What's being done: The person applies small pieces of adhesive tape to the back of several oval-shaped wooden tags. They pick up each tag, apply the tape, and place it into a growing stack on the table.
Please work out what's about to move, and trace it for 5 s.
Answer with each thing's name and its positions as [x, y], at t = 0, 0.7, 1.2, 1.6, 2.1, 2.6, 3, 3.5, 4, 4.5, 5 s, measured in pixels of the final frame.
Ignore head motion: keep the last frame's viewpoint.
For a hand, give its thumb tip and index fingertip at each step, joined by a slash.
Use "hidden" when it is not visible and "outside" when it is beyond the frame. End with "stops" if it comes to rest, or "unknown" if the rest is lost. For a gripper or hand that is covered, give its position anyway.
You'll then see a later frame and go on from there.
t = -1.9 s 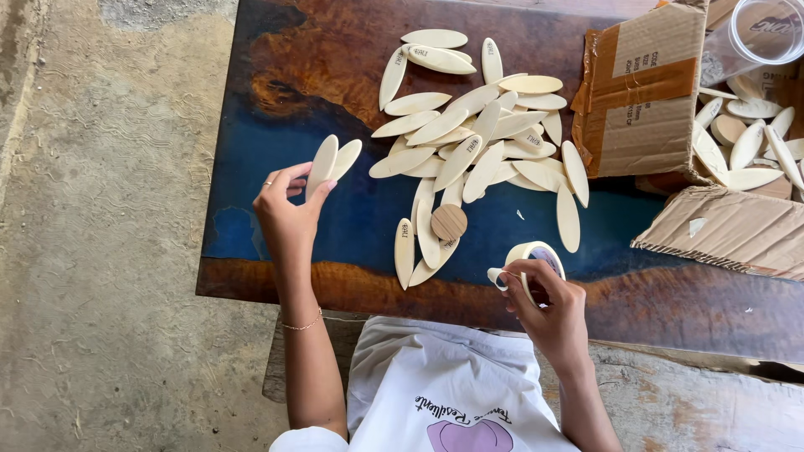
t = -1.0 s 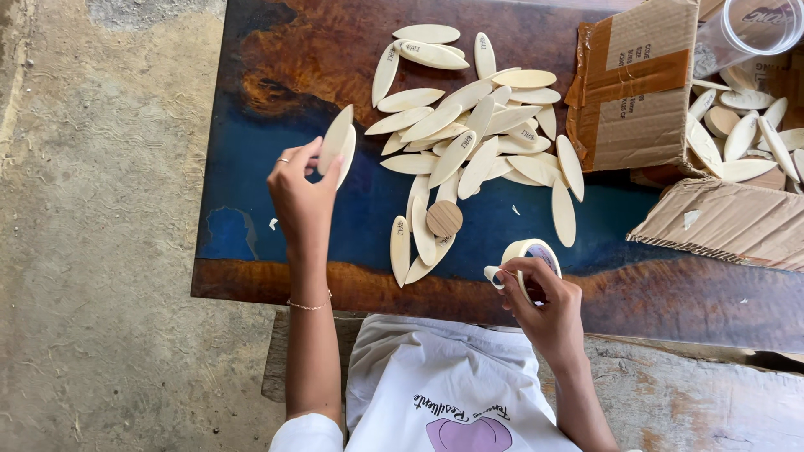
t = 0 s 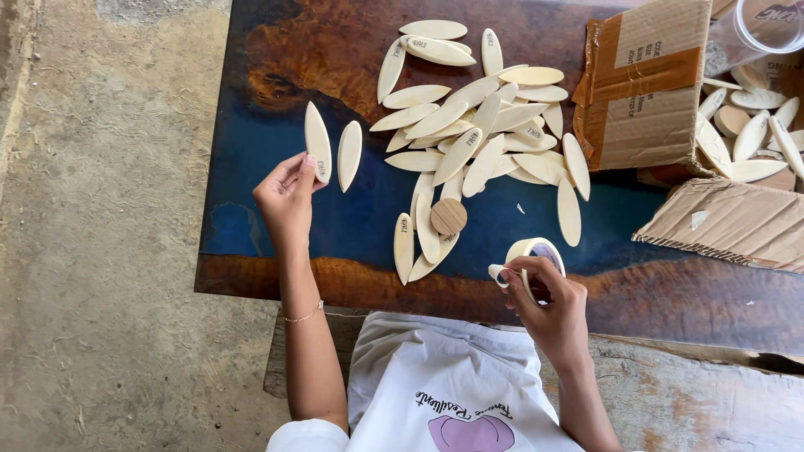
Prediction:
roll of masking tape: [535, 266] [542, 370] [544, 372] [520, 369] [520, 366] [522, 366] [511, 318] [502, 292] [501, 297] stops
oval wooden tag: [318, 142] [569, 254] [598, 238] stops
oval wooden tag: [569, 211] [569, 211] [569, 213] [557, 198] [607, 239] [585, 210] [585, 210] [585, 210] [585, 210] [585, 210] hidden
oval wooden tag: [577, 166] [577, 166] [577, 166] [577, 166] [577, 166] [583, 168] [587, 160] [589, 169] [590, 227] stops
oval wooden tag: [543, 168] [543, 168] [543, 168] [543, 168] [543, 168] hidden hidden hidden [551, 186] [559, 184] [592, 213]
left hand: [314, 158]/[311, 153] [548, 271]/[553, 246] [547, 224]/[579, 229] [554, 190]/[564, 170] [618, 280]/[629, 233] [573, 173]/[592, 179] [582, 164]/[589, 158] [580, 168]/[585, 123] [541, 188]/[560, 175] [542, 175]/[534, 184] [570, 201]/[571, 213]
right hand: [507, 279]/[506, 271] [576, 398]/[557, 397] [558, 391]/[546, 392] [525, 385]/[518, 385] [528, 383]/[518, 380] [528, 382]/[522, 379] [528, 308]/[521, 305] [520, 263]/[510, 257] [521, 270]/[508, 265] [519, 272]/[507, 265] [521, 284]/[507, 277]

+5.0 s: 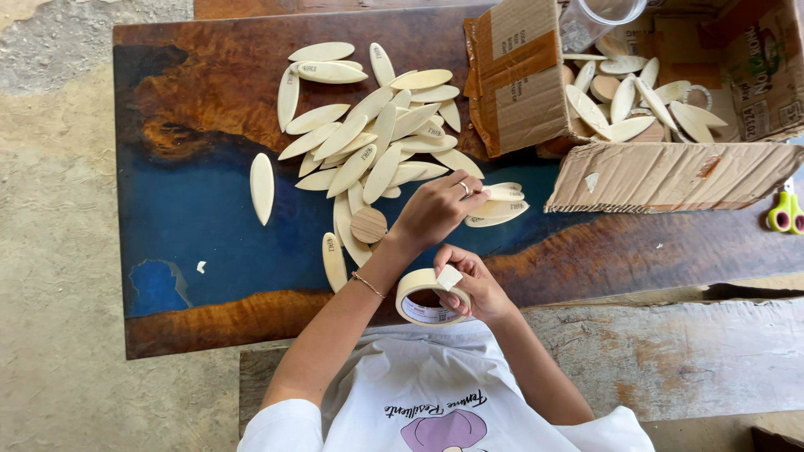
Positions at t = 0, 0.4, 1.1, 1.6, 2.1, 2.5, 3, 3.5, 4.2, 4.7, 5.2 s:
oval wooden tag: [492, 196] [500, 210] stops
oval wooden tag: [420, 171] [453, 166] [491, 184] [486, 179] stops
oval wooden tag: hidden hidden hidden hidden [394, 169] [477, 165] [490, 191] stops
oval wooden tag: [382, 173] [382, 173] [382, 173] [382, 173] [382, 173] [382, 173] [392, 168] [368, 166] [251, 179] [242, 180] [242, 180]
oval wooden tag: [352, 171] [352, 171] [352, 171] [352, 171] [352, 171] [352, 171] [352, 171] [352, 171] [352, 171] [336, 173] [278, 157]
left hand: [473, 189]/[477, 199] [456, 173]/[480, 152] [476, 186]/[479, 173] [406, 194]/[405, 176] [406, 186]/[402, 173] [484, 170]/[478, 167] [413, 185]/[397, 158] [369, 163]/[363, 147] [239, 178]/[237, 173] [406, 197]/[418, 182] [347, 150]/[338, 126]

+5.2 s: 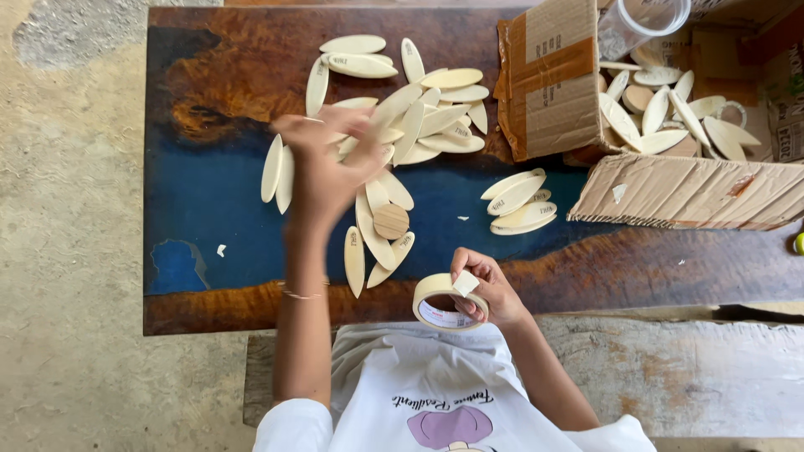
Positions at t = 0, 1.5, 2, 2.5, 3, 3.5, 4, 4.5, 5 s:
oval wooden tag: [329, 148] [269, 165] [269, 165] [269, 165] [262, 147] [284, 159] stops
oval wooden tag: hidden [526, 187] [504, 177] stops
oval wooden tag: [373, 236] [373, 236] [373, 236] [373, 236] [373, 236] [373, 236] [384, 245] [268, 145] [518, 191]
left hand: [380, 146]/[375, 121] [515, 204]/[521, 181] [358, 196]/[390, 192] [378, 185]/[374, 196] [257, 163]/[256, 153] [288, 175]/[277, 145] [363, 242]/[365, 242] [254, 167]/[260, 177] [504, 184]/[508, 197]
right hand: [461, 279]/[452, 279] [464, 298]/[453, 297] stops

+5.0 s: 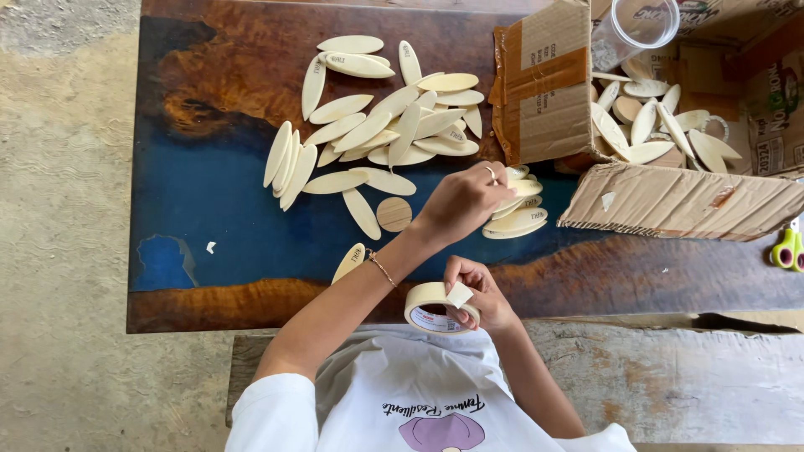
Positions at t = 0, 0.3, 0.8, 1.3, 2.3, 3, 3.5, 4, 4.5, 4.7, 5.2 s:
oval wooden tag: [335, 182] [335, 182] [365, 176] [518, 189] [511, 190] hidden hidden hidden hidden hidden hidden
oval wooden tag: [362, 213] [362, 213] [362, 213] [362, 213] [362, 200] [518, 181] [511, 188] [511, 188] hidden hidden hidden
oval wooden tag: [386, 181] [386, 181] [386, 181] [386, 181] [386, 181] [386, 181] [401, 174] [389, 181] [513, 179] stops
left hand: [498, 184]/[502, 197] [406, 189]/[435, 174] [356, 181]/[361, 160] [498, 206]/[507, 186] [352, 206]/[360, 195] [503, 185]/[510, 174] [389, 186]/[398, 168] [377, 189]/[376, 170] [506, 187]/[512, 172] [435, 152]/[429, 128] [393, 148]/[386, 126]

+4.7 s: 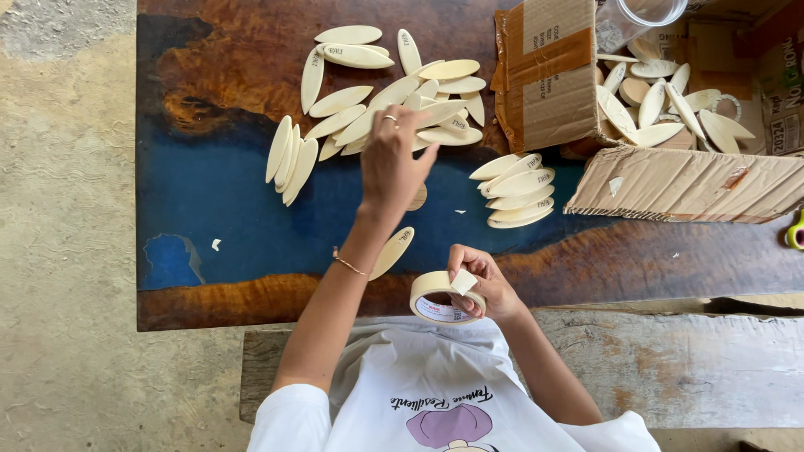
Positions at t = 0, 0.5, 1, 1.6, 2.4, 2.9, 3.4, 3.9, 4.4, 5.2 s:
oval wooden tag: [404, 126] [396, 136] [277, 147] stops
oval wooden tag: [339, 102] [339, 102] [339, 102] [359, 90] [494, 156] [496, 163] stops
oval wooden tag: [349, 265] [349, 265] [349, 265] [349, 265] [349, 265] [349, 265] [350, 246] [348, 227] stops
left hand: [434, 144]/[427, 120] [391, 141]/[384, 120] [263, 150]/[264, 141] [337, 80]/[339, 90] [473, 155]/[485, 157] [391, 181]/[396, 184] [349, 258]/[342, 248] [403, 241]/[399, 232] [390, 229]/[393, 233] [354, 219]/[357, 218]

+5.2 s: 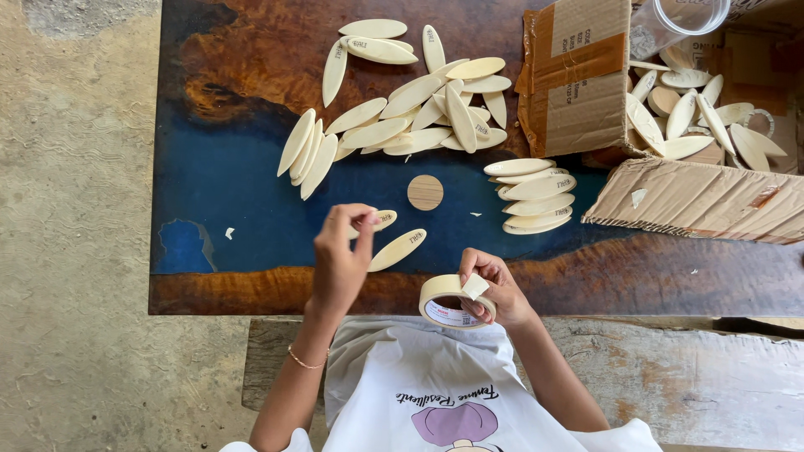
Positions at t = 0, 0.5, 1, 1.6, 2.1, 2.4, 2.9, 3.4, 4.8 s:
roll of masking tape: [457, 301] [470, 269] stops
oval wooden tag: [369, 223] [364, 224] [364, 224] [375, 232] [398, 249] [440, 197] [548, 164] stops
oval wooden tag: [397, 250] [397, 250] [397, 250] [397, 250] [400, 252] [443, 202] [549, 168] [542, 166] [542, 166]
left hand: [372, 215]/[375, 215] [219, 207]/[226, 205] [237, 198]/[238, 205] [375, 246]/[365, 205] [396, 263]/[400, 235] [443, 218]/[445, 181] [540, 184]/[553, 159] [406, 135]/[423, 117] [362, 131]/[363, 119]
right hand: [472, 284]/[464, 283] [483, 239]/[475, 240] [486, 228]/[474, 229] stops

